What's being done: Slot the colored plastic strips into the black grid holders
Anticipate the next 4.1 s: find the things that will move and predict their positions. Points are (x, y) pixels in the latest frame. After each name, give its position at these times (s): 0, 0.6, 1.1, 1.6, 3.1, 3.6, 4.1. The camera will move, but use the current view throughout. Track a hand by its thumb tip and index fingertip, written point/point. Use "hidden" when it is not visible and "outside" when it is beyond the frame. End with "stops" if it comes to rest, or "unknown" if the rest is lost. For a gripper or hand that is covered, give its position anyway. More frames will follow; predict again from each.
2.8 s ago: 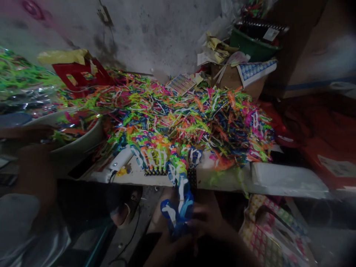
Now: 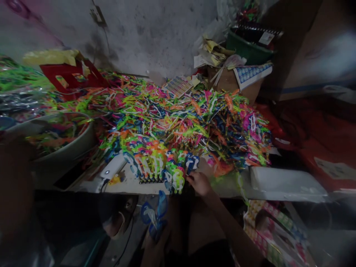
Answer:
bunch of blue and white plastic strips: (155, 216) (157, 214) (160, 209) (168, 213) hidden hidden (149, 218)
left hand: (171, 223)/(166, 224) (171, 222)/(167, 222) (169, 205)/(169, 211) (178, 220)/(173, 209) unknown
right hand: (187, 177)/(187, 180) (185, 177)/(184, 178) (188, 192)/(185, 197) (175, 238)/(174, 237) (188, 178)/(188, 178) (188, 177)/(188, 180) (185, 193)/(185, 197)

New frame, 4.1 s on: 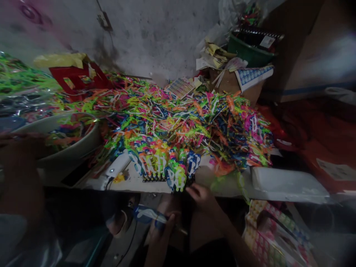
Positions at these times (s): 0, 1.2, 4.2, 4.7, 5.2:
bunch of blue and white plastic strips: (152, 216) (206, 172) hidden hidden hidden
black grid holder with colored strips: (182, 178) (182, 178) hidden (192, 181) (194, 166)
bunch of orange, green and pink plastic strips: hidden hidden hidden (217, 136) (224, 141)
right hand: (187, 192)/(187, 196) (198, 178)/(198, 181) unknown

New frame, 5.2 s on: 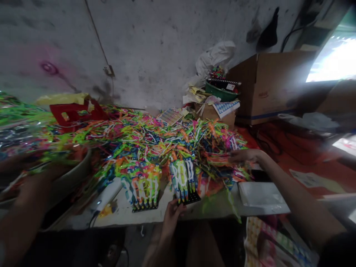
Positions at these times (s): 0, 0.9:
bunch of orange, green and pink plastic strips: (210, 160) (222, 168)

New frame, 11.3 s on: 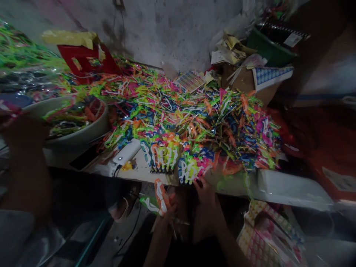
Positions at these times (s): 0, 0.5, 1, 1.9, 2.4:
bunch of orange, green and pink plastic strips: hidden hidden (170, 197) (176, 197) (179, 195)
right hand: (194, 180)/(195, 179) (189, 202)/(188, 202) (189, 217)/(190, 217) (193, 216)/(192, 212) (195, 213)/(193, 211)

